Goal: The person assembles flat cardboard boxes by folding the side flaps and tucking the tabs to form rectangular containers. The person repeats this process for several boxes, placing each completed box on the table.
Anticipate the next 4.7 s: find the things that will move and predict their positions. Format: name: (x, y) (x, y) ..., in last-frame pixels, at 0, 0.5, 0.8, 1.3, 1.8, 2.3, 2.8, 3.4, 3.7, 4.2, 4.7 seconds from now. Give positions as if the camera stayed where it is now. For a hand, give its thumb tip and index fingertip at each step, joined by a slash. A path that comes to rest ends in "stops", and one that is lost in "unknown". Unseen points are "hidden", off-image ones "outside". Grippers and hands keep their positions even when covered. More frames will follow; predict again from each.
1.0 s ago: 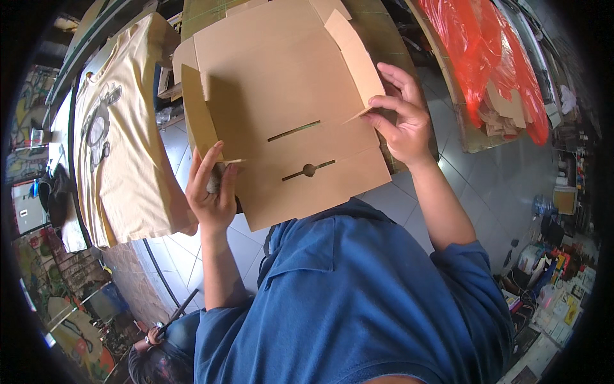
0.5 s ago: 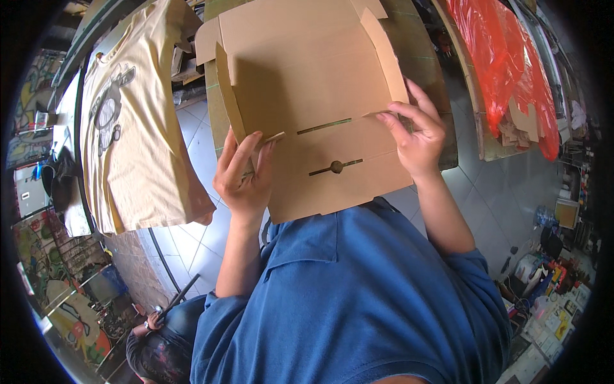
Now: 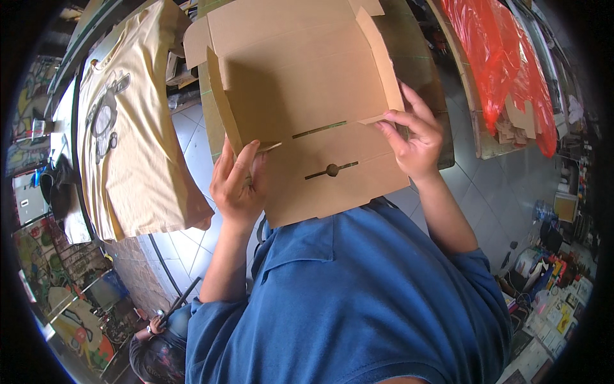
brown cardboard mailer box: (305, 93) (303, 94) (304, 95) (304, 94) (304, 89) (305, 89) (307, 89) (307, 88) (307, 77) (302, 84) (306, 108)
left hand: (260, 158)/(253, 142) (236, 186)/(252, 136) (256, 209)/(254, 142) (256, 208)/(247, 134) (250, 161)/(250, 137) (252, 150)/(249, 132) (234, 180)/(247, 126) (264, 182)/(239, 126) (256, 148)/(222, 117) (264, 142)/(268, 115) (291, 165)/(295, 155)
right hand: (376, 123)/(385, 112) (399, 150)/(384, 111) (410, 162)/(384, 115) (412, 161)/(385, 113) (408, 163)/(385, 114) (406, 163)/(385, 115) (407, 165)/(386, 115) (389, 151)/(392, 112) (392, 114)/(401, 91) (368, 114)/(364, 101) (355, 154)/(339, 144)

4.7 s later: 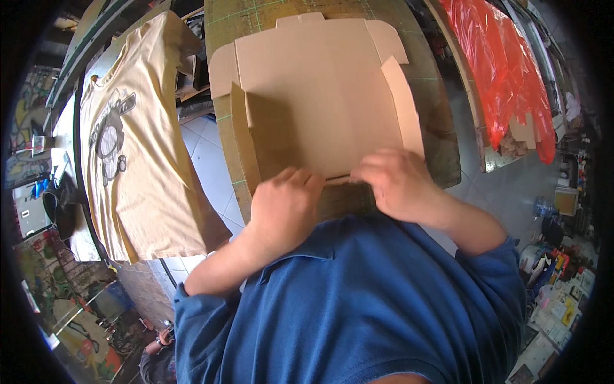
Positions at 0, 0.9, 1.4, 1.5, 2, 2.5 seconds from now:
brown cardboard mailer box: (324, 134) (327, 146) (328, 148) (327, 150) (331, 172) (334, 194)
left hand: (312, 192)/(316, 182) (262, 113)/(262, 116) (258, 109)/(239, 95) (261, 110)/(236, 93) (248, 147)/(240, 134) (214, 188)/(242, 161)
right hand: (372, 178)/(357, 170) (390, 107)/(385, 107) (388, 106)/(387, 102) (388, 108)/(387, 102) (422, 139)/(416, 105) (447, 153)/(410, 140)

